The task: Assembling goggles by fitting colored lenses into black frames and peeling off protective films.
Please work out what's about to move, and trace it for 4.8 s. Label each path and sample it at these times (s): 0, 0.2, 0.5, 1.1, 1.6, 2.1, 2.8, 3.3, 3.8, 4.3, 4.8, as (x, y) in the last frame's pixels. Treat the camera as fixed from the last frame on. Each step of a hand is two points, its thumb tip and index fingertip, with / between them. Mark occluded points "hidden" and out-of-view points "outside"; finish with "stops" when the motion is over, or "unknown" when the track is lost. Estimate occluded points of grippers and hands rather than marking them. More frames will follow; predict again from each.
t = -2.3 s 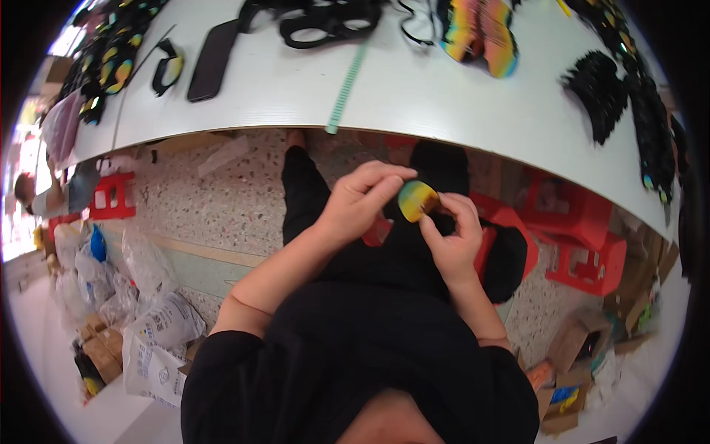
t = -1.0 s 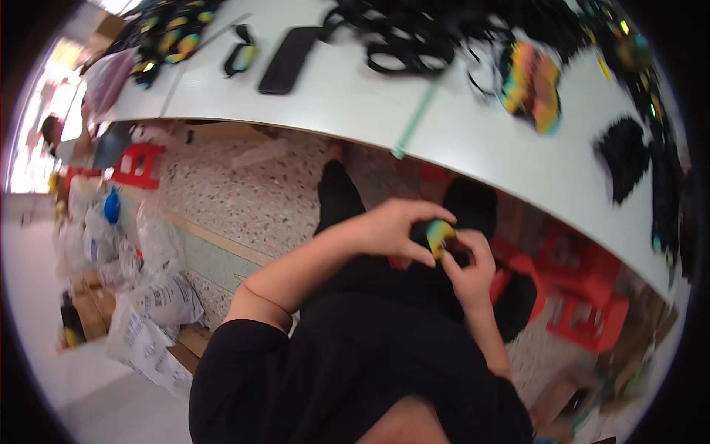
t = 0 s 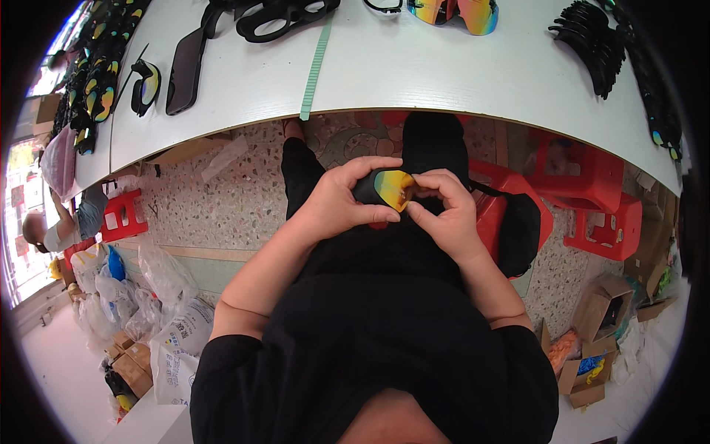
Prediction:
left hand: (395, 218)/(397, 163) (387, 225)/(400, 165) (386, 228)/(397, 168) (376, 240)/(394, 176) (382, 218)/(388, 158) (380, 220)/(389, 162) (383, 230)/(397, 175) (377, 201)/(382, 157) (382, 212)/(386, 162) (381, 206)/(388, 161) (394, 206)/(390, 171)
right hand: (408, 206)/(414, 179) (402, 208)/(408, 183) (406, 206)/(413, 182) (418, 204)/(407, 175) (401, 230)/(420, 178) (393, 227)/(410, 181) (419, 195)/(410, 181) (400, 217)/(407, 174) (397, 219)/(410, 181) (398, 218)/(408, 180) (448, 185)/(410, 174)

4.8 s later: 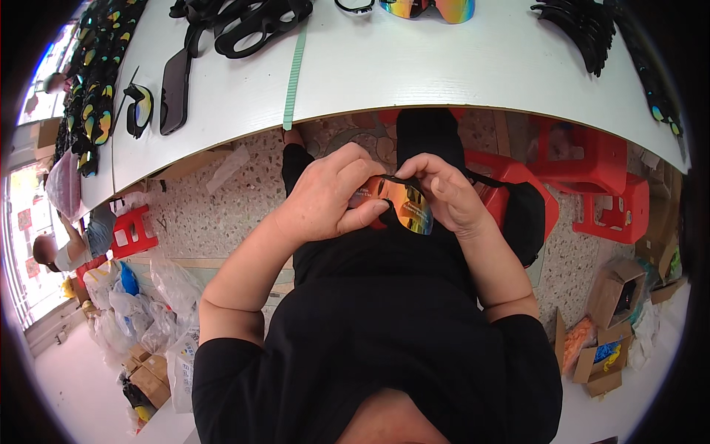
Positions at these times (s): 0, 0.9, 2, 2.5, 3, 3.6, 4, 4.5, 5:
black goggle body with rainbow lens: (389, 198) (378, 186) (374, 160) (380, 165) (393, 180) (395, 183) (396, 185) (397, 192) (398, 194)
left hand: (384, 207)/(378, 172) (356, 183)/(349, 163) (365, 173)/(346, 155) (378, 177)/(354, 154) (395, 197)/(367, 164) (404, 208)/(370, 166) (405, 211)/(373, 170) (388, 199)/(377, 174) (391, 205)/(383, 175)
right hand: (437, 181)/(400, 172) (441, 190)/(415, 178) (406, 199)/(411, 151) (417, 188)/(412, 172) (405, 192)/(404, 183) (394, 195)/(396, 177) (395, 193)/(396, 184) (406, 215)/(418, 173) (399, 206)/(406, 175)

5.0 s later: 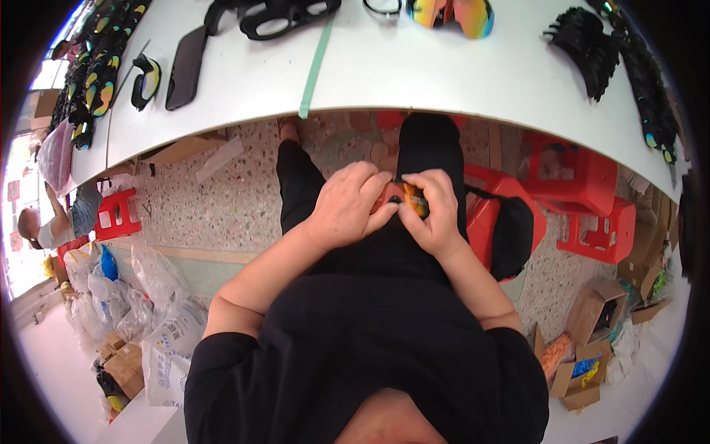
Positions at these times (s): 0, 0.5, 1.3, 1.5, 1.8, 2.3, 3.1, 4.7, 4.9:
black goggle body with rainbow lens: (399, 196) (387, 193) (354, 179) (337, 185) (350, 192) (319, 188) (389, 186) (401, 199) (399, 199)
thin black goggle rim: (383, 8) (383, 8) (383, 8) (383, 8) (383, 8) (429, 97) (426, 180) (418, 205) (417, 207)
left hand: (392, 207)/(387, 177) (356, 158)/(361, 160) (363, 180)/(373, 172) (346, 182)/(356, 178) (361, 205)/(369, 199) (340, 202)/(343, 177) (413, 204)/(420, 179) (414, 217)/(416, 192) (414, 223)/(415, 196)
right hand: (399, 209)/(409, 179) (393, 212)/(406, 182) (367, 210)/(374, 178) (385, 176)/(383, 158) (406, 33)/(401, 11) (470, 127)/(477, 112) (447, 192)/(451, 177) (428, 203)/(430, 187) (424, 207)/(425, 192)

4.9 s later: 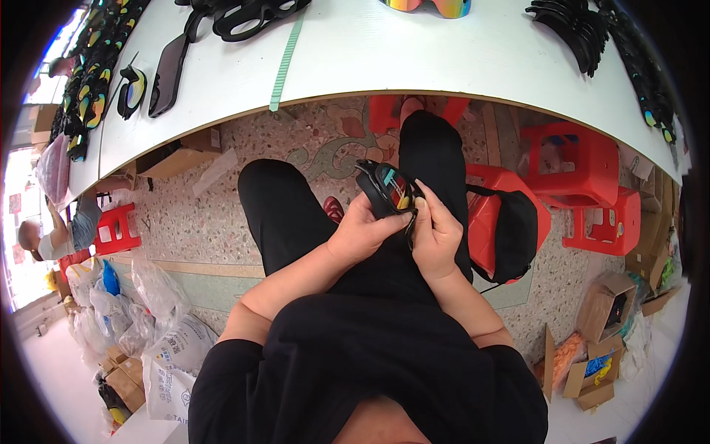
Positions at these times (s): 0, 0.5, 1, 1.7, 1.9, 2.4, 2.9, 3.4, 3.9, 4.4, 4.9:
black goggle body with rainbow lens: (388, 194) (380, 184) (418, 220) (428, 220) (431, 222) (431, 222) (429, 222) (430, 226) (431, 227) (428, 228) (435, 228)
thin black goggle rim: (408, 201) (401, 190) (421, 217) (436, 218) (439, 221) (437, 219) (435, 219) (436, 223) stops
left hand: (406, 219)/(406, 190) (396, 187)/(397, 177) (377, 183)/(382, 173) (434, 211)/(424, 182) (434, 217)/(430, 190) (432, 223)/(437, 189) (422, 206)/(422, 200) (425, 208)/(422, 208) (427, 206)/(422, 212) (417, 242)/(400, 231) (427, 235)/(414, 222)
right hand: (417, 201)/(417, 185) (409, 214)/(401, 213) (449, 200)/(447, 195) (439, 223)/(448, 216) (446, 226)/(453, 216) (441, 220)/(442, 200) (437, 219)/(440, 199) (449, 212)/(447, 210) (445, 204)/(446, 211) (427, 241)/(446, 225) (450, 243)/(455, 203)

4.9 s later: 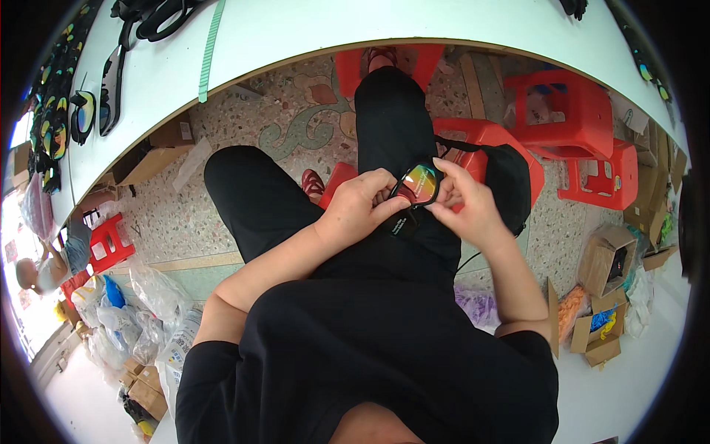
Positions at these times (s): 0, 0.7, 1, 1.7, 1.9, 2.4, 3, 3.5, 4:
black goggle body with rainbow lens: (413, 194) (402, 177) (406, 189) (420, 203) (421, 212) (421, 212) (423, 202) (416, 195) (384, 209)
thin black goggle rim: (413, 194) (402, 177) (406, 189) (420, 203) (421, 212) (421, 212) (423, 202) (416, 195) (384, 209)
left hand: (404, 202)/(389, 190) (367, 158)/(363, 152) (383, 160)/(382, 155) (419, 180)/(415, 178) (422, 197)/(415, 194) (426, 195)/(416, 194) (414, 195)/(402, 192) (409, 204)/(394, 188) (372, 218)/(382, 168)
right hand: (432, 209)/(432, 165) (393, 215)/(431, 170) (392, 223)/(430, 174) (434, 188)/(440, 185) (433, 205)/(434, 192) (433, 205)/(437, 192) (417, 215)/(438, 177) (413, 201)/(420, 162) (391, 189)/(393, 170)

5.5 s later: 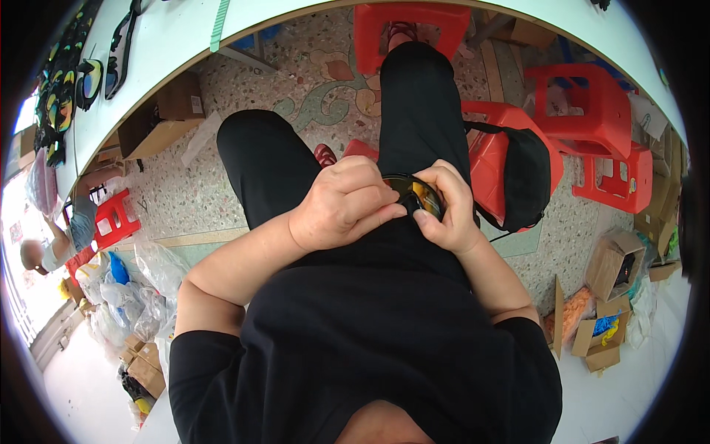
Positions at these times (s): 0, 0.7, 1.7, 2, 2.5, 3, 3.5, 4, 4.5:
black goggle body with rainbow lens: (404, 194) (405, 192) (405, 196) (401, 192) (398, 211) (399, 207) (409, 190) (421, 174) outside
thin black goggle rim: (404, 194) (405, 192) (405, 196) (401, 192) (398, 211) (399, 207) (409, 190) (422, 169) outside
left hand: (397, 216)/(393, 200) (400, 210)/(397, 170) (399, 195)/(393, 172) (399, 202)/(389, 167) (384, 237)/(387, 179) (387, 230)/(388, 179) (394, 202)/(394, 164) (381, 174)/(389, 163) (389, 174)/(390, 164)
right hand: (414, 215)/(421, 184) (406, 212)/(419, 173) (400, 222)/(406, 181) (406, 217)/(407, 172) (418, 237)/(419, 183) (407, 228)/(416, 183) (408, 199)/(421, 166) (452, 189)/(452, 162) (596, 15)/(602, 21)

